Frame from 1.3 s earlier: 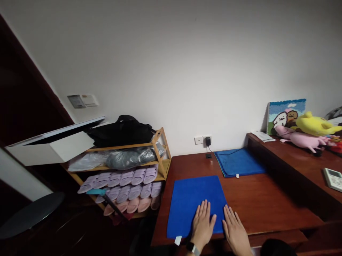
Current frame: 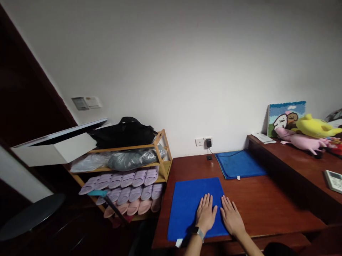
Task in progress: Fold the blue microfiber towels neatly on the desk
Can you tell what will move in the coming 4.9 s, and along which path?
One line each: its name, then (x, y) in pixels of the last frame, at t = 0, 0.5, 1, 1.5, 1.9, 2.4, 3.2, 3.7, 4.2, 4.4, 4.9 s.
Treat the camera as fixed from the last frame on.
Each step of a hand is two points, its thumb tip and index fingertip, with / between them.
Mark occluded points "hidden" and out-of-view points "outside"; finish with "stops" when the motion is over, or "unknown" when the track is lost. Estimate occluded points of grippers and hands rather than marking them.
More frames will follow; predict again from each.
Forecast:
left hand: (215, 207)/(212, 195) (181, 209)/(176, 199) (184, 207)/(179, 197) (205, 198)/(200, 189) (182, 200)/(177, 192) (184, 198)/(178, 190) (191, 186)/(186, 180) (185, 187)/(181, 181) (212, 187)/(209, 180) (205, 190)/(203, 182) (185, 199)/(181, 191)
right hand: (221, 208)/(221, 198) (220, 207)/(220, 197) (217, 198)/(218, 189) (218, 197)/(218, 189) (216, 192)/(217, 185) (214, 186)/(216, 179) stops

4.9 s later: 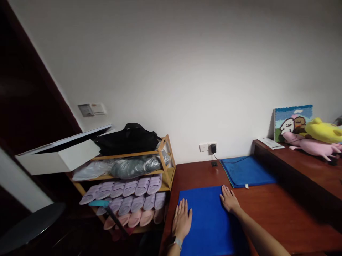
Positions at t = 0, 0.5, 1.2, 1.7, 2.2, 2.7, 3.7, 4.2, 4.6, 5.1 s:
left hand: (191, 210)/(187, 200) (191, 209)/(187, 199) (222, 213)/(218, 202) (192, 220)/(186, 208) (194, 218)/(189, 207) (215, 230)/(210, 215) (193, 234)/(189, 219) (220, 235)/(217, 218) (188, 243)/(183, 227) (187, 244)/(183, 228)
right hand: (221, 195)/(222, 187) (224, 208)/(226, 198) (225, 208)/(225, 198) (225, 210)/(226, 199) (229, 225)/(230, 212) (230, 226)/(230, 213) (233, 236)/(231, 221) (233, 237)/(231, 221) (234, 238)/(232, 223) (227, 216)/(227, 204)

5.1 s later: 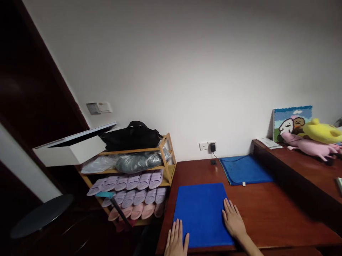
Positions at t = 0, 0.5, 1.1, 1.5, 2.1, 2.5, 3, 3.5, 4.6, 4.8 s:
left hand: (184, 235)/(181, 220) (219, 210)/(215, 198) (188, 209)/(183, 200) (190, 207)/(184, 198) (200, 199)/(196, 191) (186, 199)/(181, 191) (188, 196)/(185, 188) (207, 190)/(203, 183) (215, 192)/(212, 186) (197, 194)/(192, 188)
right hand: (223, 211)/(223, 200) (222, 212)/(223, 201) (223, 209)/(223, 199) (220, 199)/(222, 191) (220, 199)/(222, 191) (219, 196)/(221, 188) (218, 190)/(218, 183) stops

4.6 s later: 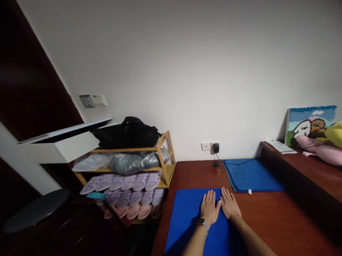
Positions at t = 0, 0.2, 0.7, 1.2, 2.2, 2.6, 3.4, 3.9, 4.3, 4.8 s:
left hand: (217, 200)/(214, 191) (198, 200)/(192, 192) (189, 204)/(184, 195) (190, 203)/(185, 193) (183, 216)/(179, 204) (189, 217)/(185, 203) (178, 242)/(172, 225) (193, 218)/(190, 207) (220, 215)/(216, 203) (182, 213)/(180, 202)
right hand: (221, 199)/(222, 189) (221, 198)/(222, 189) (221, 199)/(222, 190) (223, 210)/(225, 199) (224, 211)/(225, 201) (227, 233)/(227, 218) (227, 232)/(228, 217) (224, 214)/(226, 203) stops

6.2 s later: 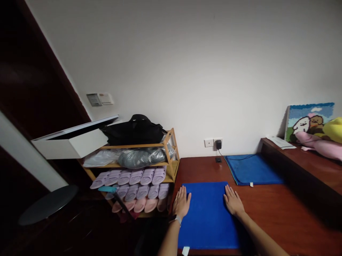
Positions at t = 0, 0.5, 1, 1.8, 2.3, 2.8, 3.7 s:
left hand: (190, 193)/(186, 186) (202, 191)/(198, 182) (203, 188)/(198, 182) (219, 198)/(216, 189) (190, 200)/(184, 191) (190, 199)/(185, 190) (191, 212)/(185, 201)
right hand: (224, 194)/(225, 186) (223, 189)/(224, 182) (223, 189)/(224, 181) (224, 190)/(224, 182) (223, 190)/(225, 182) (227, 206)/(228, 195) (227, 205)/(228, 195)

